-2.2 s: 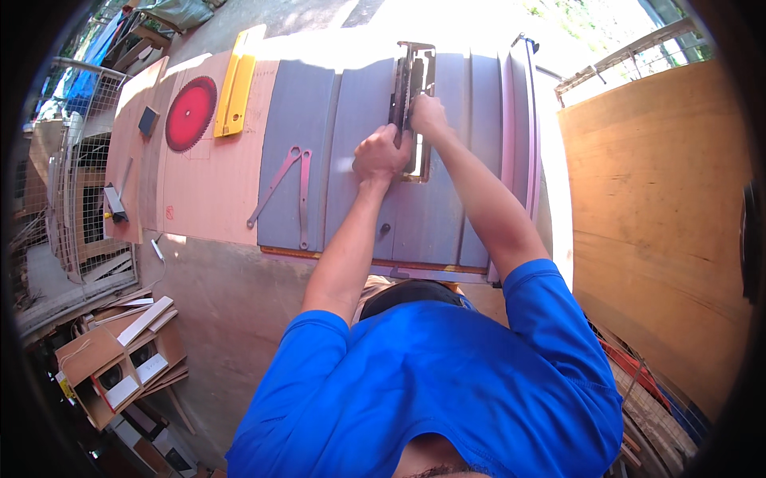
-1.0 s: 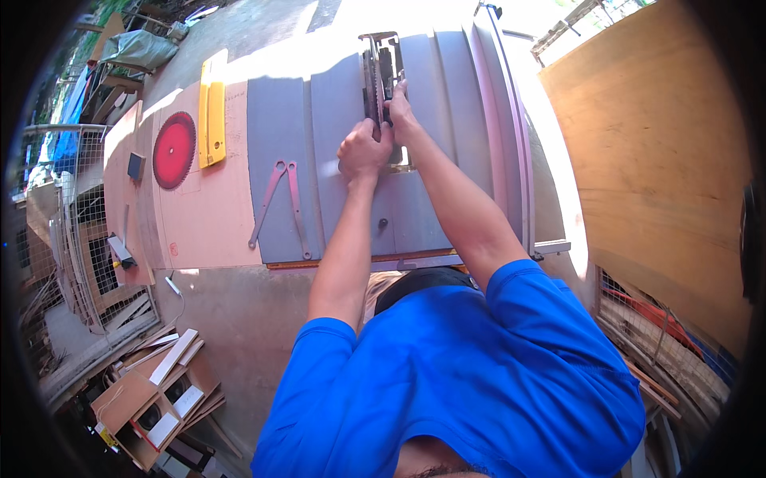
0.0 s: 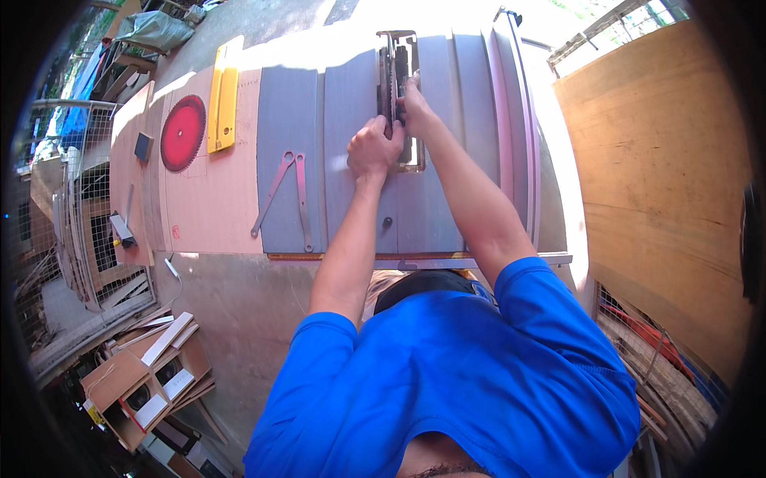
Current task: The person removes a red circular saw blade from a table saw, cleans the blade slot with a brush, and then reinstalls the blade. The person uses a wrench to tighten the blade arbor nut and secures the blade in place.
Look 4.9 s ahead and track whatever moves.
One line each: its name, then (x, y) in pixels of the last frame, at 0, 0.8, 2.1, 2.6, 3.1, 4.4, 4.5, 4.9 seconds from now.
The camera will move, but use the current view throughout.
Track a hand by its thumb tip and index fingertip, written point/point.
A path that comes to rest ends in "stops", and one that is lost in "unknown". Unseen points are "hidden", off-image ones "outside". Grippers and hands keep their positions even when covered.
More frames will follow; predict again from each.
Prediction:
right hand: (416, 71)/(393, 98) (425, 90)/(395, 102) (404, 94)/(377, 104) (410, 90)/(393, 103) (410, 86)/(396, 95) (414, 87)/(398, 97) (416, 88)/(399, 98) (417, 87)/(405, 99)

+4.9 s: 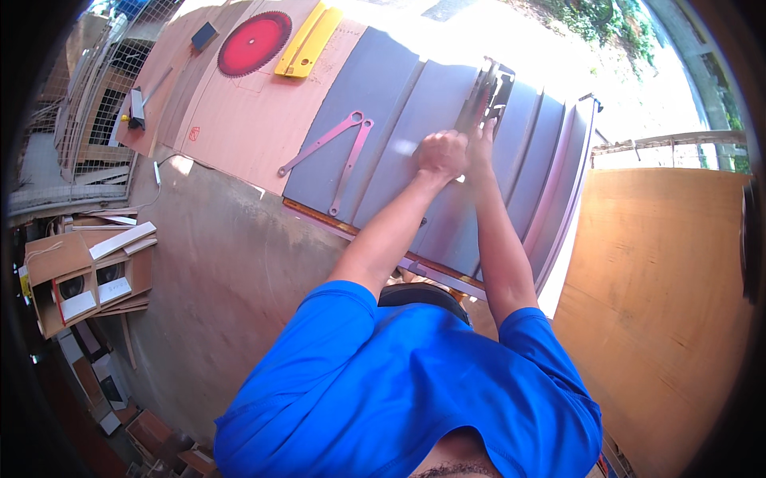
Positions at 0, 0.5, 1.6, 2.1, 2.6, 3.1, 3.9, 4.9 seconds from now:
red circular saw blade: (480, 108) (483, 107) (481, 109) (480, 112) (480, 113) (473, 127) (473, 113) (483, 127)
small dark arbor nut: (424, 220) (424, 220) (424, 220) (424, 220) (425, 221) (463, 186) (481, 128) (493, 151)
left hand: (466, 144)/(459, 148) (467, 148)/(460, 149) (466, 149)/(454, 150) (468, 146)/(452, 147) (471, 131)/(448, 140) (462, 122)/(442, 133) (459, 122)/(443, 134) (463, 138)/(454, 123)
right hand: (493, 119)/(472, 122) (494, 116)/(470, 115) (490, 122)/(465, 119) (496, 118)/(468, 120) (429, 223)/(435, 211) (462, 190)/(459, 187) (488, 121)/(488, 120) (500, 150)/(490, 149)

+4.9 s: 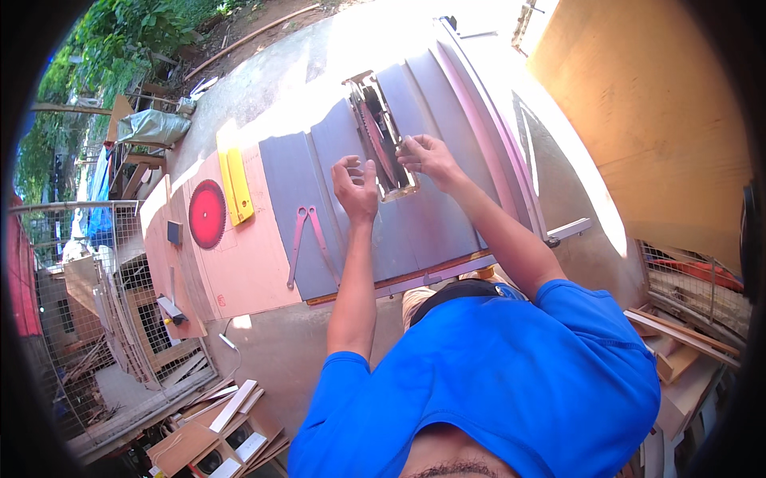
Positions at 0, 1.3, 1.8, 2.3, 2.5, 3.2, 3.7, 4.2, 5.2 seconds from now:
red circular saw blade: (376, 141) (366, 135) (354, 122) stops
left hand: (370, 163)/(356, 160) (375, 124)/(371, 122) (369, 135)/(363, 131) (364, 130)/(359, 130) (363, 130)/(357, 130) (362, 139)/(357, 134) (359, 140)/(353, 136) (364, 150)/(363, 141) (363, 144)/(365, 138)
right hand: (407, 140)/(403, 146) (356, 138)/(374, 144) (353, 141)/(374, 139) (360, 136)/(363, 134) (358, 134)/(361, 131) (365, 134)/(363, 132) (369, 135)/(370, 130) (358, 139)/(363, 135) (358, 140)/(359, 137)

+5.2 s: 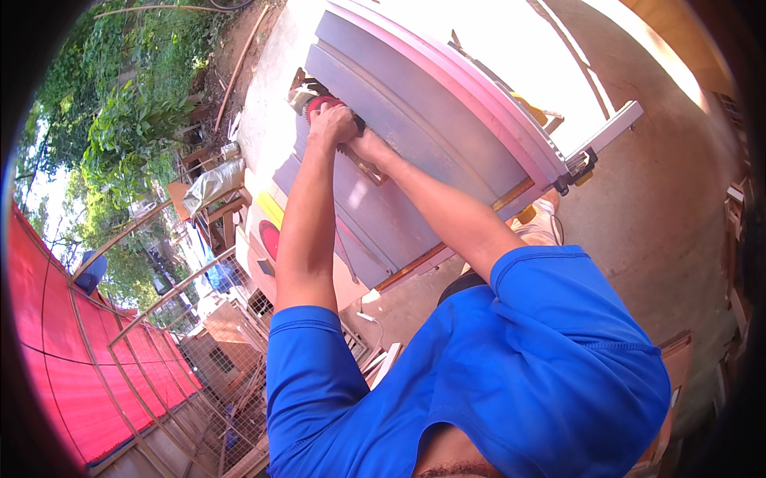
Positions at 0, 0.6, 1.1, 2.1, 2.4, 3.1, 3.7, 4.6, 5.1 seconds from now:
red circular saw blade: (329, 115) (329, 113) (330, 114) (331, 108) (330, 110) (330, 90) (333, 102) (334, 104) (335, 111)
left hand: (350, 127)/(352, 117) (346, 122)/(343, 119) (347, 123)/(346, 118) (354, 113)/(351, 112) (357, 115)/(355, 113) (363, 95)/(361, 92) (364, 107)/(362, 105) (365, 109)/(364, 107) (367, 115)/(364, 115)
right hand: (336, 131)/(343, 122) (332, 133)/(338, 122) (333, 132)/(338, 121) (340, 128)/(349, 115) (345, 133)/(351, 121) (349, 120)/(348, 109) (351, 122)/(354, 119) (347, 124)/(350, 121) (347, 133)/(352, 130)

